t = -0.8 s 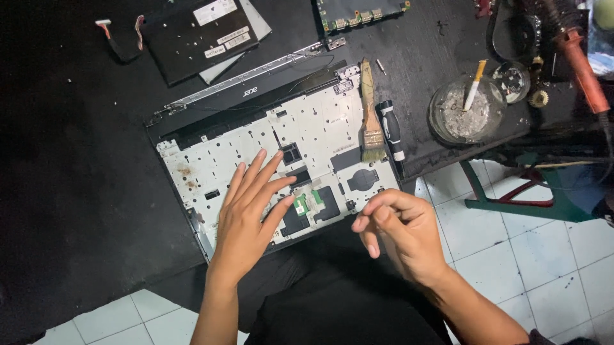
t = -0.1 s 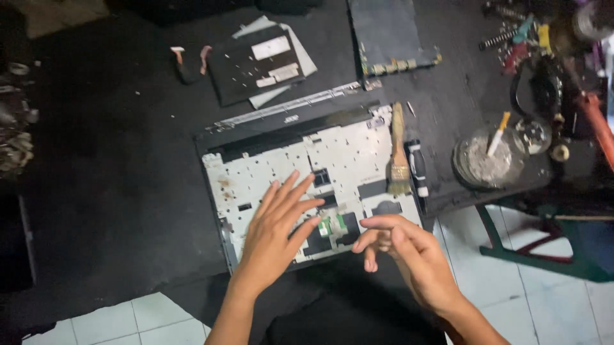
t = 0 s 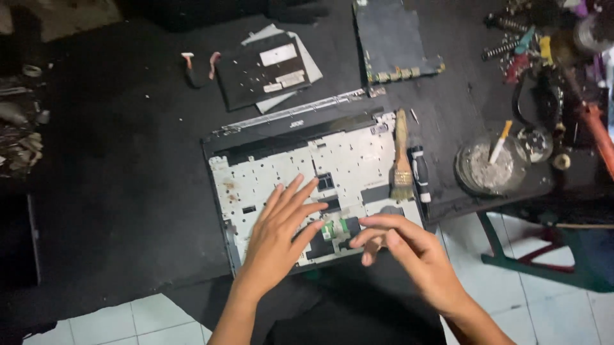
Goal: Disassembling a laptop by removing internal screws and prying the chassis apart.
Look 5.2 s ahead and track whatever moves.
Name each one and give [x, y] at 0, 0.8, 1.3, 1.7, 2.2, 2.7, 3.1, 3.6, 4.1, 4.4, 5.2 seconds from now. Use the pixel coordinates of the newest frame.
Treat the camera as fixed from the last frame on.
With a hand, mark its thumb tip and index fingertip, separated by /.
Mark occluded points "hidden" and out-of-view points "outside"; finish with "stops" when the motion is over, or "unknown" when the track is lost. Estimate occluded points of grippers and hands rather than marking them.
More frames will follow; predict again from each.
right hand: [387, 233]/[360, 221] [308, 107]/[308, 47] [480, 182]/[514, 141] [416, 160]/[530, 124] [388, 74]/[402, 22] [382, 85]/[392, 39] [381, 86]/[393, 44] [378, 88]/[402, 67] [378, 87]/[396, 67] [381, 84]/[394, 67] [464, 158]/[456, 165]

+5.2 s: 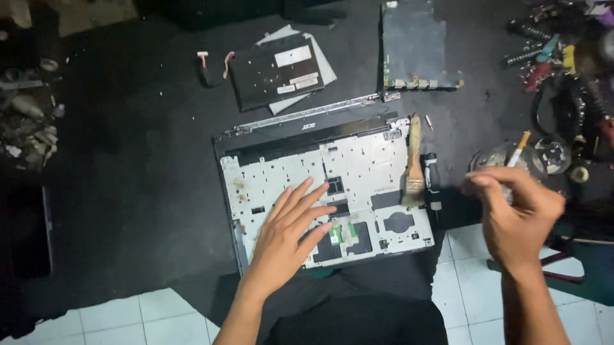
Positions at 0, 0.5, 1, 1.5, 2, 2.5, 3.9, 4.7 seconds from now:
black and white screwdriver: [433, 182] [433, 182] [478, 175] [442, 171] [455, 164] [491, 210] [447, 234] [512, 76]
wooden paintbrush: [414, 165] [414, 165] [414, 165] [413, 164] [438, 158] [439, 164] stops
perforated silver metal plate: [326, 196] [326, 196] [326, 196] [326, 196] [326, 196] [326, 196] [305, 210] [267, 220]
left hand: [330, 227]/[339, 210] [328, 225]/[336, 206] [320, 222]/[331, 207] [338, 266]/[341, 252] [336, 268]/[329, 263] [335, 272]/[328, 264] [247, 271]/[237, 236] [217, 294]/[201, 271]
right hand: [481, 171]/[472, 178] [424, 172]/[437, 145] [492, 160]/[492, 138] [416, 168]/[440, 132] [436, 163]/[460, 129] [461, 204]/[451, 207] [419, 233]/[418, 220] [503, 66]/[518, 36]

